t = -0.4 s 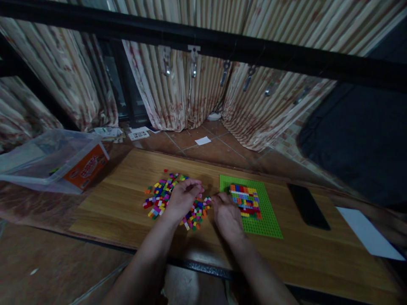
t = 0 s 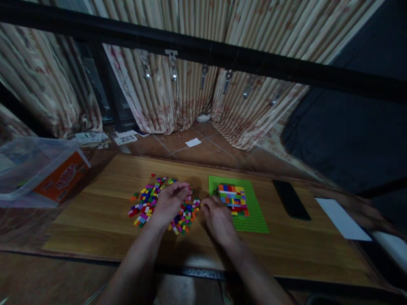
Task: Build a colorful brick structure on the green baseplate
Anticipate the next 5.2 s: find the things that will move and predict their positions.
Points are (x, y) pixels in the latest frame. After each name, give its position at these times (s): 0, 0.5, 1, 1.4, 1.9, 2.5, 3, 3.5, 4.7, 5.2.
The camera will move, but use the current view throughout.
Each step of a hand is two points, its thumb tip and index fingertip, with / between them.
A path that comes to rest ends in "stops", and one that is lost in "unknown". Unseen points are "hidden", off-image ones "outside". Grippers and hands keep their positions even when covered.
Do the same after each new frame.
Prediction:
green baseplate with colorful brick structure: (236, 203) (236, 203) (236, 203) (236, 203) (236, 203) (236, 203) (236, 203) (236, 203) (236, 203) (226, 199)
small yellow-green brick: (201, 202) (249, 199) (245, 198) (245, 196) (243, 195) hidden hidden hidden hidden hidden
small yellow brick: hidden hidden hidden hidden hidden hidden (199, 210) (247, 203) (244, 202) hidden
left hand: (192, 188)/(190, 186) (194, 188)/(191, 186) (194, 188)/(191, 187) (192, 189)/(191, 187) (194, 191)/(192, 187) (189, 190)/(189, 187) (187, 190)/(187, 186) (191, 189)/(189, 187) (191, 189)/(190, 187) (207, 202)/(205, 191)
right hand: (205, 205)/(200, 207) (252, 201)/(250, 202) (248, 201)/(244, 199) (246, 199)/(245, 197) (244, 198)/(243, 194) (204, 210)/(197, 208) (202, 210)/(197, 211) (248, 204)/(246, 204) (243, 201)/(245, 198) (239, 198)/(240, 196)

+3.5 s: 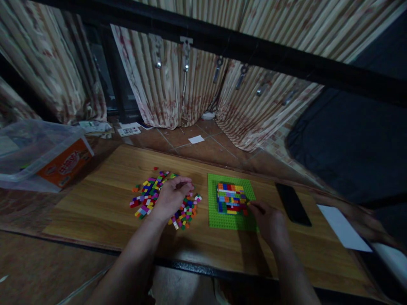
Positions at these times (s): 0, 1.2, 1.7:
left hand: (195, 185)/(192, 183) (194, 185)/(193, 183) (209, 199)/(208, 188)
right hand: (250, 204)/(248, 205) (245, 202)/(247, 199) (242, 197)/(242, 196)

